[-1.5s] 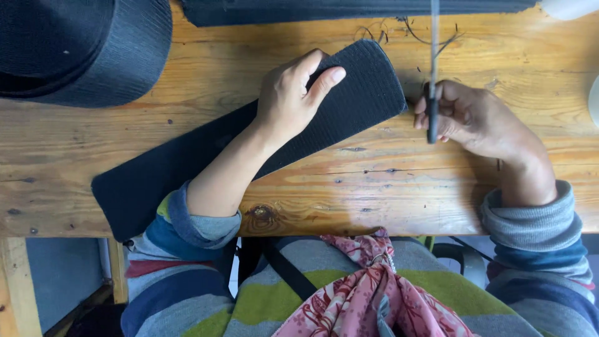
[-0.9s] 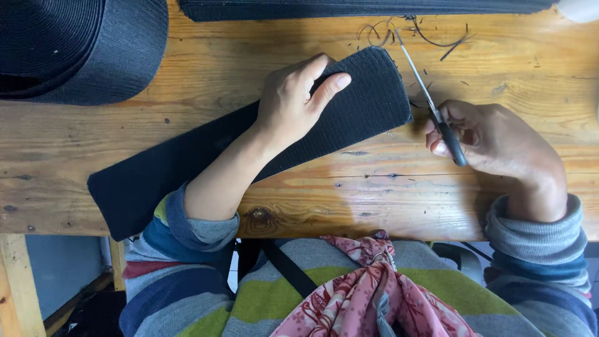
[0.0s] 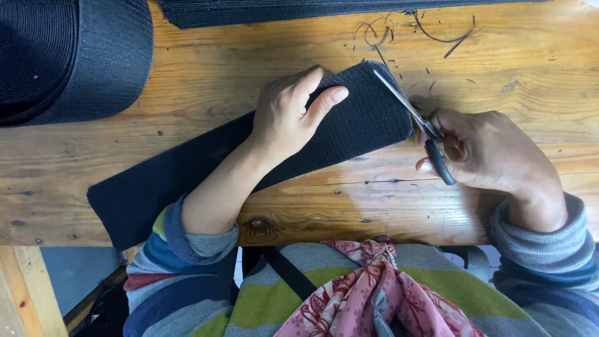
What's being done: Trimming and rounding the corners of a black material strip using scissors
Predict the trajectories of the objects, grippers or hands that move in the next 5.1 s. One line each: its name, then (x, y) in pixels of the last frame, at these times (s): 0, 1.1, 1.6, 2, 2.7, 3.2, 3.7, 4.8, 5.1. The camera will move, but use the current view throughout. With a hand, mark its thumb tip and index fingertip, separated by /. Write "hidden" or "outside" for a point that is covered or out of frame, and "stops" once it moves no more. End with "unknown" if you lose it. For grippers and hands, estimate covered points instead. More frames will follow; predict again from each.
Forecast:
black-handled scissors: (419, 121) (416, 132) (413, 129) (413, 126) (413, 127) stops
left hand: (343, 91)/(317, 98) (341, 93)/(313, 102) (339, 93)/(312, 101) (339, 91)/(314, 100) (344, 96)/(324, 99) (342, 96)/(325, 97) (346, 101)/(331, 97) (346, 99)/(324, 102) (346, 98)/(331, 96)
right hand: (424, 165)/(434, 145) (407, 178)/(434, 158) (404, 173)/(432, 158) (407, 165)/(443, 154) (406, 168)/(430, 146) (407, 163)/(441, 152) (409, 168)/(438, 150) (407, 172)/(439, 146) (412, 167)/(438, 146)

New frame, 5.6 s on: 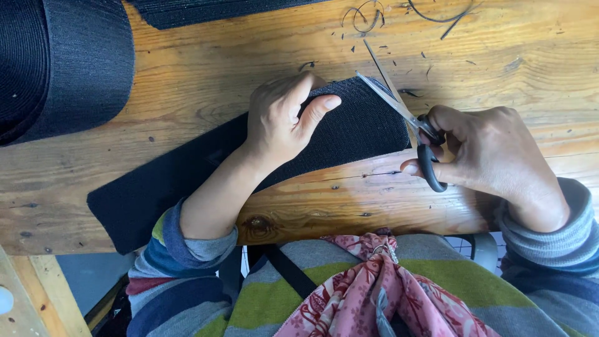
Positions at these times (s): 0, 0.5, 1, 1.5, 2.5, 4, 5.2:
right hand: (411, 170)/(443, 142) (407, 169)/(439, 145) (403, 166)/(439, 145) stops

